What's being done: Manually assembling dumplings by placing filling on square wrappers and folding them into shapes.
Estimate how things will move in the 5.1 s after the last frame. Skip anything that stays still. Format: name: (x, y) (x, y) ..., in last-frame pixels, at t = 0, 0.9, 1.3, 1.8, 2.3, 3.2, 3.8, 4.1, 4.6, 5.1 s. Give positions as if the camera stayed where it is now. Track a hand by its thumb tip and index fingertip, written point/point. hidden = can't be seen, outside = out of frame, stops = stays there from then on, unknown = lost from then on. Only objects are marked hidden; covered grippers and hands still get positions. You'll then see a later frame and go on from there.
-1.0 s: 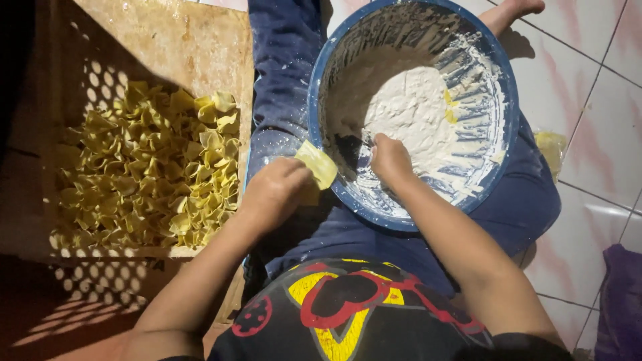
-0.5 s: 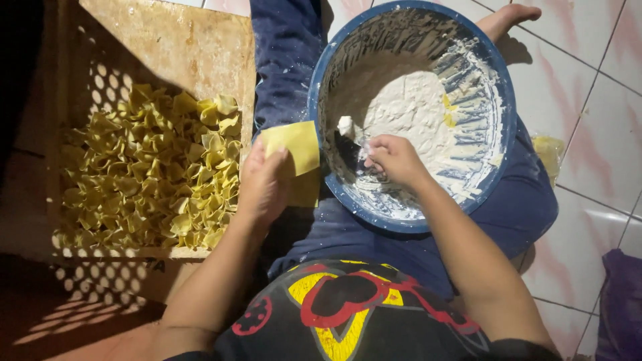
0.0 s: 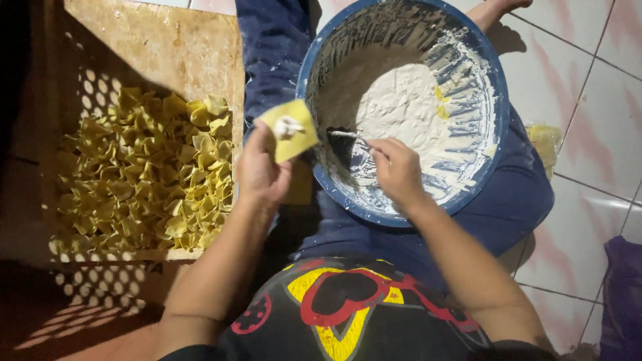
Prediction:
yellow square dumpling wrapper: (289, 130) (289, 137) (308, 134) (337, 144) (333, 155) (341, 162) (344, 158) (307, 166) (149, 122) hidden
metal fork: (351, 136) (350, 138) (347, 150) (347, 161) (369, 150) (363, 144) (354, 148) (328, 152) (340, 155) (347, 154)
left hand: (262, 125)/(277, 123) (260, 127)/(278, 123) (279, 125)/(299, 122) (310, 127)/(329, 139) (318, 142)/(337, 139) (334, 157)/(337, 146) (339, 173)/(343, 151) (304, 168)/(302, 152) (159, 115)/(155, 121) (66, 100)/(68, 89)
right hand: (370, 151)/(364, 145) (373, 153)/(365, 145) (367, 163)/(361, 155) (353, 152)/(351, 153) (352, 158)/(358, 157) (362, 160)/(362, 157) (347, 159)/(348, 157) (334, 172)/(333, 161) (345, 176)/(341, 167) (352, 175)/(347, 166)

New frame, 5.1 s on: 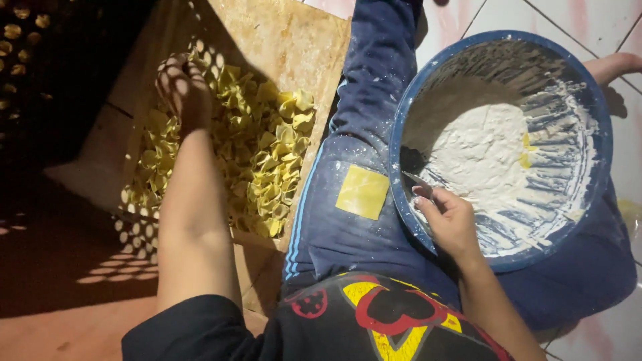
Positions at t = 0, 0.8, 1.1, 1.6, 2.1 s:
metal fork: (419, 183) (431, 185) (429, 185) (436, 163) (422, 176)
left hand: (183, 67)/(188, 58) (296, 94)/(292, 94) (306, 98)/(311, 103) (360, 203)/(365, 197) (367, 207)/(365, 208)
right hand: (420, 204)/(416, 194) (430, 204)/(428, 195) (431, 204)/(429, 193) (448, 181)/(446, 181) (429, 182)/(427, 181)

